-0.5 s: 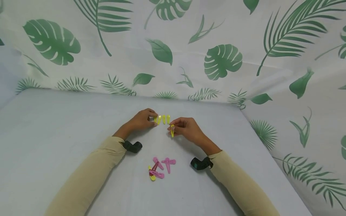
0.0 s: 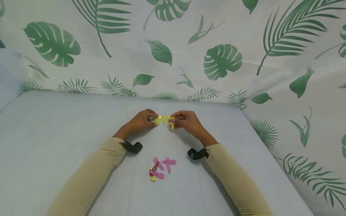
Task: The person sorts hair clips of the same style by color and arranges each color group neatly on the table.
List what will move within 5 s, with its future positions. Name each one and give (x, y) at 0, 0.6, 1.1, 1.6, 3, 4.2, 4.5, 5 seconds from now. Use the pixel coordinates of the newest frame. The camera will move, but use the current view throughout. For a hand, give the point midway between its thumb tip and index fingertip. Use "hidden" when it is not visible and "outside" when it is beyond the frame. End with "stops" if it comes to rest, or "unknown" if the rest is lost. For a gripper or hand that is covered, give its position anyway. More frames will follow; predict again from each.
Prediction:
right hand: (177, 119) (177, 117) (178, 116) (178, 116) (178, 115) (159, 149) (156, 157) (156, 167)

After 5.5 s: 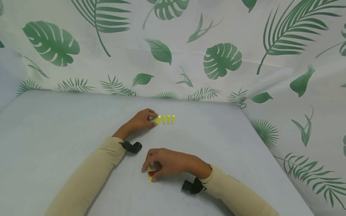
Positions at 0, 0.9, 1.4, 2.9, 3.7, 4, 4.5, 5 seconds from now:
yellow hair clip: (150, 175) (152, 167) (147, 167) (159, 141) (173, 126) (178, 122) stops
dark red hair clip: (153, 173) (160, 173) stops
right hand: (154, 175) (154, 171) (152, 165) (163, 135) (178, 120) (184, 116) stops

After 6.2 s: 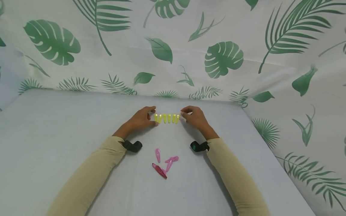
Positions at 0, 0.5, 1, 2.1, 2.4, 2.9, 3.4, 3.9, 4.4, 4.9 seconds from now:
pink hair clip: (158, 155) (158, 155) (158, 155) (158, 157) (158, 159) (160, 152) (160, 147) (154, 137) (154, 133) (155, 131)
pink hair clip: (170, 164) (170, 164) (170, 164) (168, 168) (168, 167) (168, 159) (171, 149) (172, 143) (170, 137) (165, 133)
pink hair clip: (174, 159) (174, 159) (174, 159) hidden hidden (168, 164) (171, 163) stops
left hand: (162, 115) (162, 121) (160, 138) (167, 155) (166, 156) (166, 150) (166, 144) (163, 134) (164, 131) (164, 128)
right hand: (187, 112) (185, 123) (180, 137) (171, 163) (172, 165) (173, 158) (175, 147) (176, 142) (175, 135) (170, 131)

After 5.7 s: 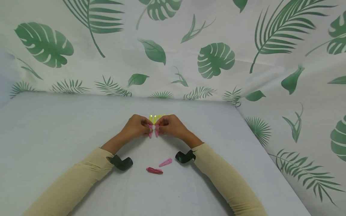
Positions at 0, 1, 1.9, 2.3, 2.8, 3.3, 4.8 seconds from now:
pink hair clip: (167, 163) (167, 163) (167, 163) (167, 163) (167, 163) (165, 163) (165, 155)
right hand: (163, 127) (163, 129) (165, 129) (172, 136) (174, 151) (170, 152) (169, 156)

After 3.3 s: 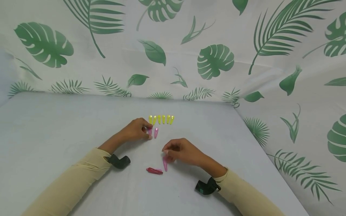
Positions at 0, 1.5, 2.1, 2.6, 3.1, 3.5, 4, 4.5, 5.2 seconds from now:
pink hair clip: (165, 164) (165, 156) (165, 144) (164, 136) (163, 132) stops
right hand: (170, 153) (169, 156) (169, 144) (168, 135) (167, 130) stops

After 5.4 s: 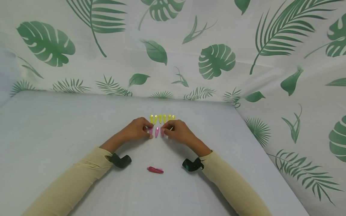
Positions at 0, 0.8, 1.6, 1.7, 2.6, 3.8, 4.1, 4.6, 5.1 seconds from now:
pink hair clip: (156, 170) (156, 170) (152, 170) (152, 171) (157, 163) (163, 149) (163, 146) (165, 143) (169, 139)
right hand: (168, 131) (163, 160) (160, 170) (160, 171) (161, 168) (165, 151) (166, 149) (168, 144) (172, 137)

